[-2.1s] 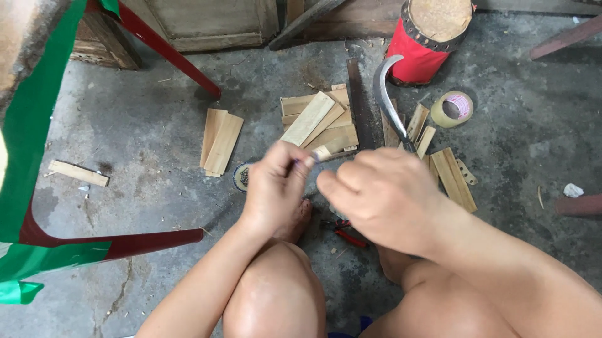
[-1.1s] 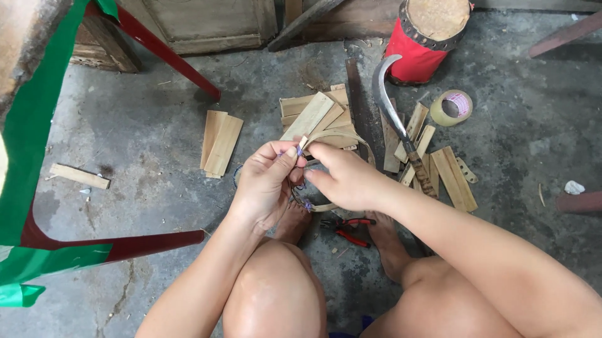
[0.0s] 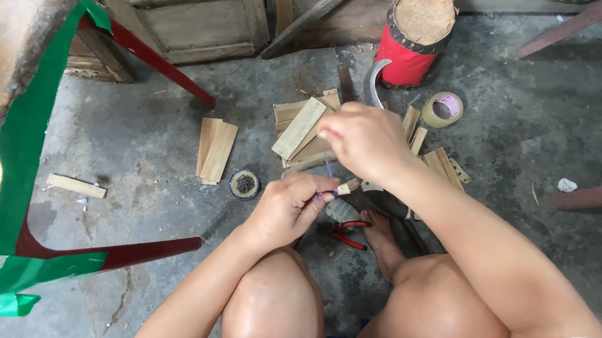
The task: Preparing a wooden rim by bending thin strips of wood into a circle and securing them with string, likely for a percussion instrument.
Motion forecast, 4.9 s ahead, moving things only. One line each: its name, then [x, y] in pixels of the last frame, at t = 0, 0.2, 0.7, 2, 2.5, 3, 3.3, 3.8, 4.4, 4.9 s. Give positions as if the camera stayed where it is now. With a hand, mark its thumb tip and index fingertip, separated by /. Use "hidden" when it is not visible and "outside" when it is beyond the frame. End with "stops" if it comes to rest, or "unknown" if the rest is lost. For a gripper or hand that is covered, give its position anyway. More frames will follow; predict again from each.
thin bent wooden hoop: [329, 176] [336, 183] [325, 169] [287, 145] [320, 162] [316, 169] [317, 164] [291, 146] [329, 173] [317, 161]
purple string: [329, 177] [321, 172] [293, 155] [292, 157] [334, 172] [298, 157] [285, 149] [298, 155] [321, 177] [289, 149]
left hand: [330, 194]/[336, 187] [320, 183]/[324, 180] [289, 151]/[292, 149] [265, 146]/[267, 141] [331, 192]/[334, 187] [302, 166]/[307, 158] [283, 151]/[288, 144] [282, 153]/[284, 146] [317, 183]/[325, 176] [286, 150]/[290, 141]
right hand: [326, 129]/[322, 129] [322, 134]/[319, 126] [311, 173]/[301, 134] [345, 172]/[333, 162] [344, 125]/[325, 120] [338, 119]/[330, 111] [308, 170]/[291, 138] [318, 165]/[321, 178] [317, 140]/[313, 136] [302, 170]/[296, 132]

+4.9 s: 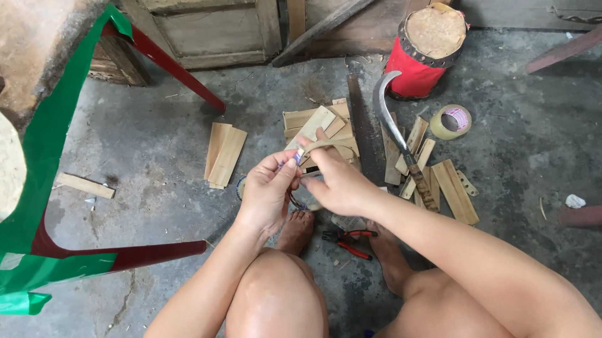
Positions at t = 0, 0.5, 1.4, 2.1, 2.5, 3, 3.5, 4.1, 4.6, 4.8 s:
thin bent wooden hoop: [324, 171] [322, 167] [320, 171] [315, 177] [317, 178] [306, 161] [315, 167] [320, 172] [321, 175] [309, 169]
purple string: [296, 159] [309, 172] [292, 155] [292, 158] [293, 159] [287, 157] [329, 187] [295, 157] [295, 162] [291, 162]
left hand: [294, 160]/[298, 151] [299, 171]/[299, 165] [286, 160]/[290, 150] [285, 161]/[288, 155] [282, 159]/[286, 155] [286, 158]/[288, 151] [327, 195]/[322, 184] [292, 161]/[292, 156] [289, 159]/[291, 156] [281, 160]/[282, 154]
right hand: [309, 180]/[304, 142] [319, 194]/[320, 193] [333, 157]/[329, 147] [323, 199]/[317, 191] [313, 188]/[306, 180] [313, 181]/[304, 180] [332, 157]/[321, 158] [333, 158]/[323, 153] [310, 170]/[300, 169] [312, 178]/[305, 177]

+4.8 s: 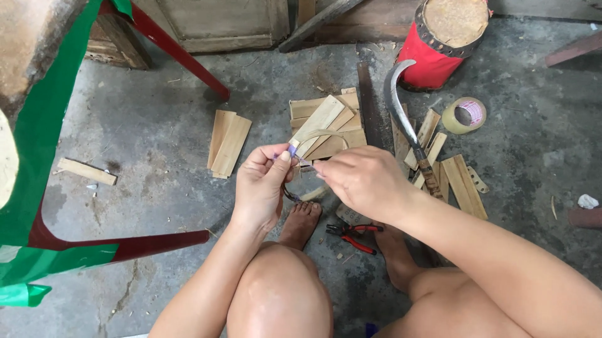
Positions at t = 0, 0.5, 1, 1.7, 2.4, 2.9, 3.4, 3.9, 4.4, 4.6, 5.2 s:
thin bent wooden hoop: [316, 164] [310, 160] [331, 184] [329, 169] [320, 168] [329, 172] [325, 161] [327, 155] [322, 156] [318, 144] [323, 155]
purple string: [298, 157] [322, 184] [337, 188] [339, 194] [338, 198] [315, 167] [304, 162] [313, 169] [320, 165] [320, 160] [322, 157]
left hand: [287, 154]/[288, 148] [316, 187]/[312, 172] [332, 205]/[313, 190] [333, 204]/[332, 199] [336, 203]/[334, 198] [321, 181]/[317, 169] [310, 170]/[301, 159] [322, 178]/[306, 162] [314, 173]/[315, 168] [311, 170]/[316, 171] [317, 173]/[317, 172]
right hand: [320, 174]/[312, 173] [325, 187]/[327, 190] [339, 161]/[341, 177] [340, 171]/[335, 176] [332, 173]/[327, 179] [350, 148]/[345, 135] [329, 174]/[320, 172] [316, 194]/[328, 201] [332, 174]/[327, 169] [331, 165]/[329, 156] [327, 173]/[322, 165]

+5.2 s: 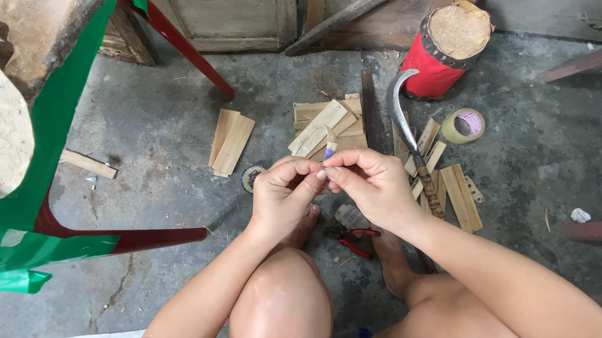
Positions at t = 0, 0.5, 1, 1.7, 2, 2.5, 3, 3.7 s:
thin bent wooden hoop: [329, 155] [317, 204] [323, 158] [319, 165] [314, 171] [302, 167] [273, 153] [322, 154]
purple string: [328, 157] [327, 173] [328, 156] [326, 161] [319, 167] [309, 161] [311, 158] [308, 165]
left hand: [323, 173]/[322, 171] [325, 174]/[328, 178] [321, 164]/[324, 168] [316, 167]/[319, 161] [317, 171]/[319, 172] [292, 160]/[301, 166] [294, 165]/[304, 175] [284, 154]/[294, 163]
right hand: [332, 172]/[328, 164] [336, 167]/[324, 173] [333, 159]/[333, 165] [330, 160]/[330, 165] [325, 165]/[319, 167] [322, 166]/[322, 171] [322, 163]/[324, 170] [313, 168]/[321, 175]

